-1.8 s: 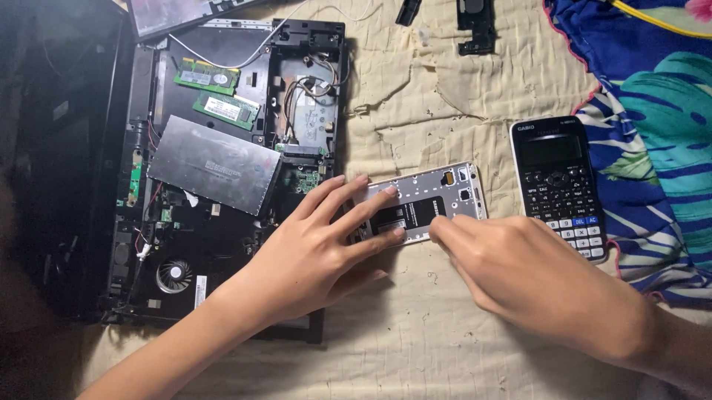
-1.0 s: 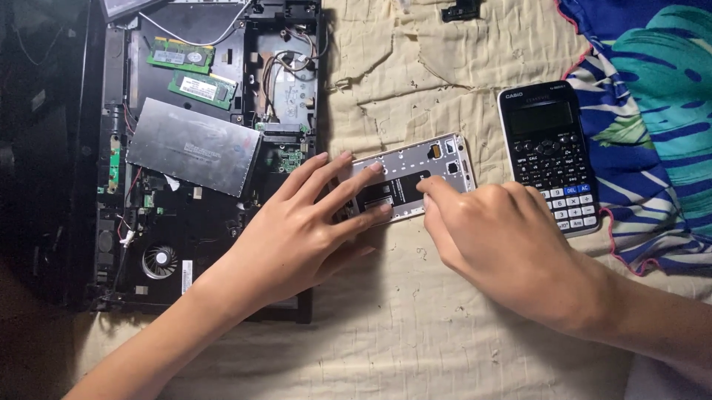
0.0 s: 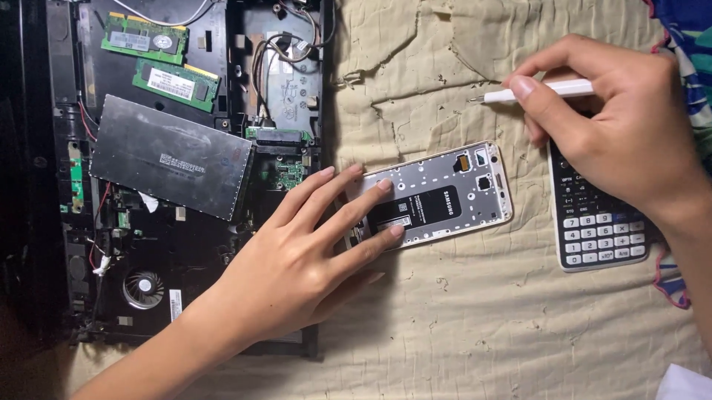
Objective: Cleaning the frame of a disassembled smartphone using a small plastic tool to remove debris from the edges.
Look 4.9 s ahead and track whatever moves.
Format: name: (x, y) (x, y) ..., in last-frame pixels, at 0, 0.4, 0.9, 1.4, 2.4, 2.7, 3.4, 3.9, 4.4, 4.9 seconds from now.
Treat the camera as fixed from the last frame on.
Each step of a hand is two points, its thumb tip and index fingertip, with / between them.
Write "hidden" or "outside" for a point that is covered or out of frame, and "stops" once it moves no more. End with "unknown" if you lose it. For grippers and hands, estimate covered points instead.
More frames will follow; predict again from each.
small white screwdriver: (534, 92) (468, 210) (436, 253) (446, 254) (445, 261) (445, 260) (435, 272) (438, 275) (453, 267) hidden
left hand: (379, 268)/(404, 229) (376, 255)/(371, 223) (373, 275)/(372, 258) (373, 286)/(372, 271) (372, 287)/(376, 269) (375, 292)/(376, 267) (368, 273)/(377, 263) (370, 276)/(377, 262) (404, 285)/(374, 235) (411, 304)/(425, 243)
right hand: (514, 77)/(515, 88) (448, 217)/(442, 213) (422, 252)/(418, 251) (430, 248)/(419, 259) (433, 256)/(415, 263) (434, 257)/(421, 263) (429, 276)/(421, 267) (427, 281)/(411, 271) (430, 279)/(414, 276) (512, 240)/(547, 246)

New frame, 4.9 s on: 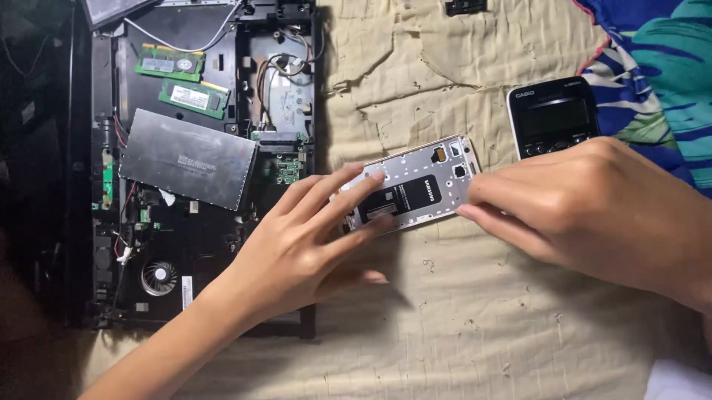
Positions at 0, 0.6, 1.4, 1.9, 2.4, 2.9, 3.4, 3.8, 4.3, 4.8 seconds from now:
left hand: (389, 278)/(396, 219) (385, 271)/(385, 224) (383, 273)/(381, 229) (383, 273)/(381, 229) (381, 272)/(379, 228) stops
right hand: (469, 208)/(499, 210) (460, 204)/(504, 210) (487, 217)/(468, 198) (471, 214)/(479, 196) (464, 217)/(488, 211) (475, 216)/(471, 210) (483, 224)/(462, 199) (463, 223)/(484, 213) (487, 230)/(461, 211) (476, 210)/(482, 204)

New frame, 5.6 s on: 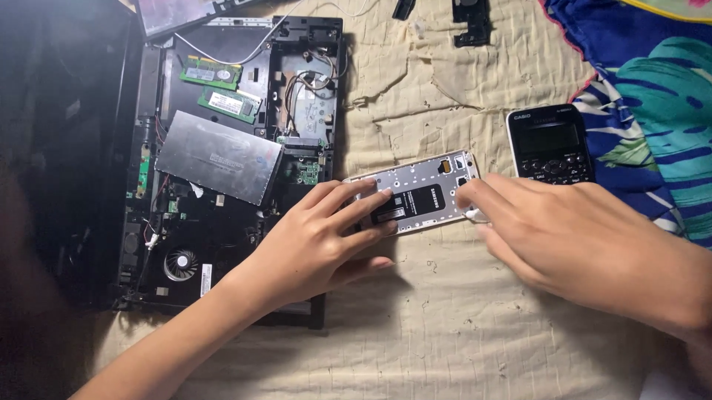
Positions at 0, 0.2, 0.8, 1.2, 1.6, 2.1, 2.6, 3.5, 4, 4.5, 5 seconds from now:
small white screwdriver: (475, 214) (472, 216) (469, 216) (472, 216) (472, 215) (473, 214) (474, 213) (471, 215) (474, 214) (489, 211) (482, 205)
left hand: (393, 264)/(390, 230) (393, 264)/(391, 228) (393, 265)/(390, 230) (394, 263)/(391, 229) (394, 264)/(393, 228) (394, 262)/(393, 229) (393, 261)/(392, 227) (386, 251)/(385, 228) (388, 250)/(387, 230) (390, 248)/(386, 227) (391, 245)/(379, 228)
right hand: (489, 229)/(470, 209) (492, 231)/(474, 218) (479, 227)/(464, 217) (489, 240)/(457, 201) (470, 216)/(491, 211) (479, 223)/(481, 203) (483, 228)/(468, 194) (481, 225)/(479, 214) (478, 221)/(484, 220) (473, 220)/(475, 199) (477, 212)/(461, 216)

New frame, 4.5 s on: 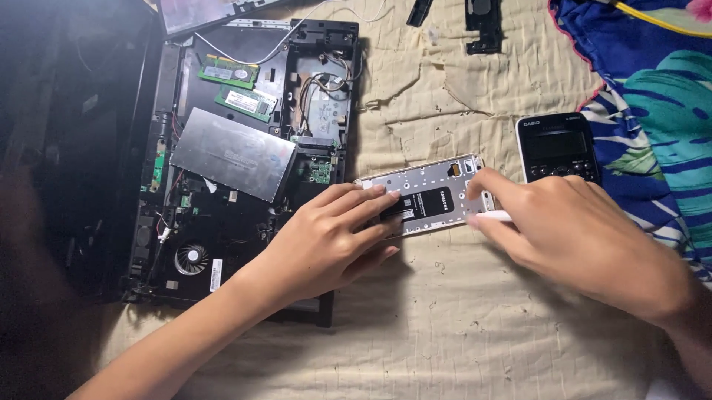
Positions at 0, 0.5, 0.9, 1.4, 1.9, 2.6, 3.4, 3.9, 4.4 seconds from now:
small white screwdriver: (496, 216) (489, 209) (495, 217) (524, 192) hidden hidden (538, 105) (519, 106) (528, 99)
right hand: (480, 223)/(482, 204) (484, 216)/(468, 219) (489, 218)/(474, 212) (497, 209)/(493, 195) (502, 310)/(484, 285) (668, 274)/(680, 235) (515, 97)/(520, 99) (495, 107)/(506, 105) (516, 85)/(519, 102)

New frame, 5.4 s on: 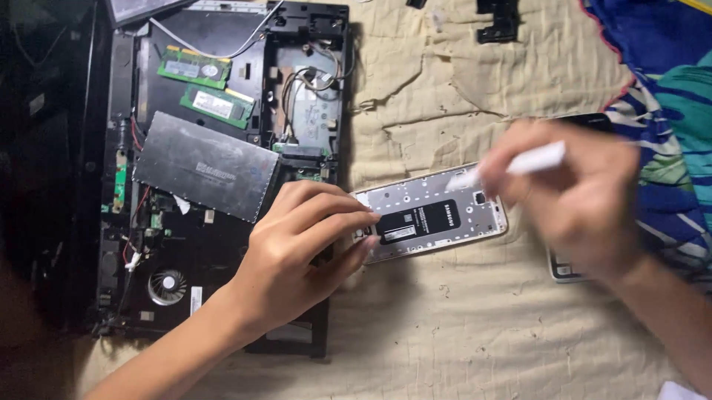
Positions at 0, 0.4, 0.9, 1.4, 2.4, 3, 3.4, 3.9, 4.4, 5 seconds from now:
small white screwdriver: (510, 167) (429, 263) (442, 256) (441, 256) (417, 241) (404, 252) (401, 257) stops
left hand: (373, 234)/(372, 220) (387, 253)/(384, 243) (380, 251)/(343, 262) (375, 252)/(368, 256) (357, 245)/(368, 243) (347, 259)/(370, 253) (347, 260)/(370, 254) (338, 260)/(371, 256) stops
right hand: (483, 172)/(485, 173) (411, 284)/(409, 270) (422, 282)/(415, 258) (425, 282)/(417, 262) (424, 257)/(415, 234) (427, 267)/(403, 247) (422, 273)/(399, 253) (423, 275)/(400, 255) (424, 274)/(400, 256) (426, 269)/(395, 252)

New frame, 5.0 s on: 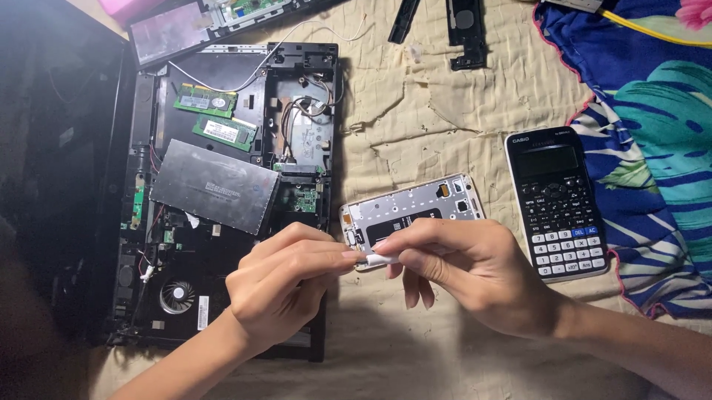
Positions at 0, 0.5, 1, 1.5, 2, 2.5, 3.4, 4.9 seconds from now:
small white screwdriver: (385, 258) (387, 257) (382, 257) (379, 258) (378, 253) (386, 254) (498, 227) (499, 232)
left hand: (324, 252)/(352, 255) (329, 253)/(355, 255) (331, 249)/(351, 249) (340, 252)/(349, 252) (344, 249)/(354, 247) (346, 254)/(349, 255) (391, 308)/(389, 237) (400, 297)/(402, 252)
right hand: (405, 263)/(378, 251) (402, 257)/(378, 251) (400, 264)/(383, 248) (399, 271)/(385, 250) (397, 263)/(380, 246) (395, 255)/(372, 251) (500, 232)/(505, 230) (496, 250)/(501, 222)

